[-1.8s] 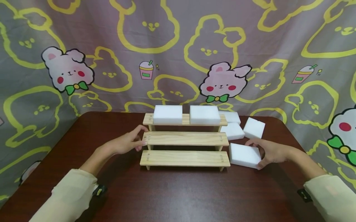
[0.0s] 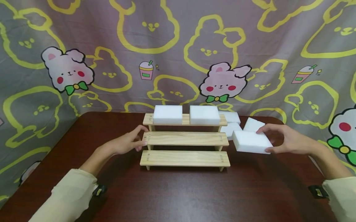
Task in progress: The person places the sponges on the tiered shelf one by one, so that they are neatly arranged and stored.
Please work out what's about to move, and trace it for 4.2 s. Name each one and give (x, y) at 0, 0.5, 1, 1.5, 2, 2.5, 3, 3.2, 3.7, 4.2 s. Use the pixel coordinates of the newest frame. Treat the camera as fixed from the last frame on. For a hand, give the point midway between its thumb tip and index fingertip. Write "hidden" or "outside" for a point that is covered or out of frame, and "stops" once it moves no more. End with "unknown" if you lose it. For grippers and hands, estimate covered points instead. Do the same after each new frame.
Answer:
white rectangular sponge: (252, 142) (248, 142) (241, 143) (237, 142) (230, 141) (224, 142) (219, 141) (217, 141) (211, 140) (207, 139)
right hand: (261, 143) (257, 143) (251, 144) (245, 143) (239, 142) (232, 143) (227, 143) (226, 143) (220, 142) (216, 142)

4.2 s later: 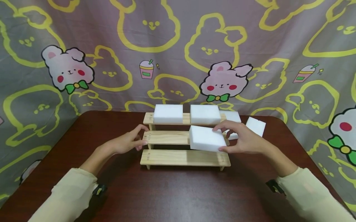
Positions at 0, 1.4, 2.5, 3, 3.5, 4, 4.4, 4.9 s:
white rectangular sponge: (207, 139) (194, 138) (181, 139) (178, 140) (178, 141) (173, 140) (170, 140) (170, 140)
right hand: (216, 141) (203, 141) (190, 143) (187, 143) (186, 144) (181, 143) stops

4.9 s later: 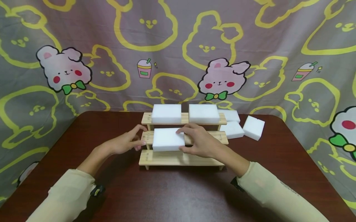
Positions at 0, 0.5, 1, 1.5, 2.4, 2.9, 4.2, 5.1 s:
right hand: (178, 142) (177, 141) (177, 139) (176, 138) (175, 136) (176, 137) (205, 136) (234, 130)

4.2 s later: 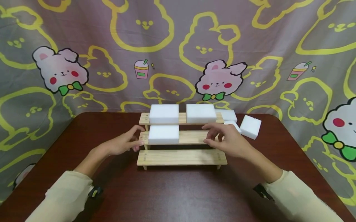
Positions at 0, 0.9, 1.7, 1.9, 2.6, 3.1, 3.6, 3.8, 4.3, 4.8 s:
white rectangular sponge: (250, 126) (250, 126) (250, 126) (250, 127) (250, 133) (250, 133) (251, 135) (251, 135) (256, 132) (253, 129)
right hand: (203, 135) (231, 129) (245, 124) (248, 125) (257, 126) (258, 133) (259, 133) (260, 133) (263, 132) (259, 132)

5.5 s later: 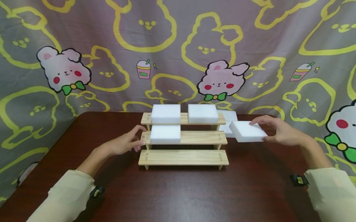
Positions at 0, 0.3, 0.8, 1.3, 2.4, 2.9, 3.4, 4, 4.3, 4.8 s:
white rectangular sponge: (248, 131) (246, 133) (240, 136) (236, 136) (226, 136) (221, 136) (214, 136) (209, 137) (206, 137) (204, 138)
right hand: (256, 133) (253, 135) (249, 137) (245, 137) (236, 139) (231, 139) (224, 140) (217, 141) (216, 141) (214, 141)

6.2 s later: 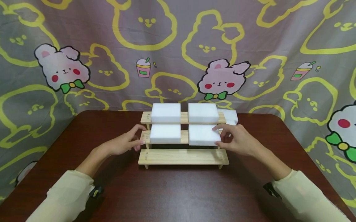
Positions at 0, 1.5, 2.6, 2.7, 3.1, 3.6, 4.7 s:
white rectangular sponge: (230, 128) (230, 128) (230, 128) (229, 128) (230, 129) (232, 131) (242, 127)
right hand: (215, 138) (225, 132) (234, 130) (234, 131) (236, 132) (237, 134) (252, 130)

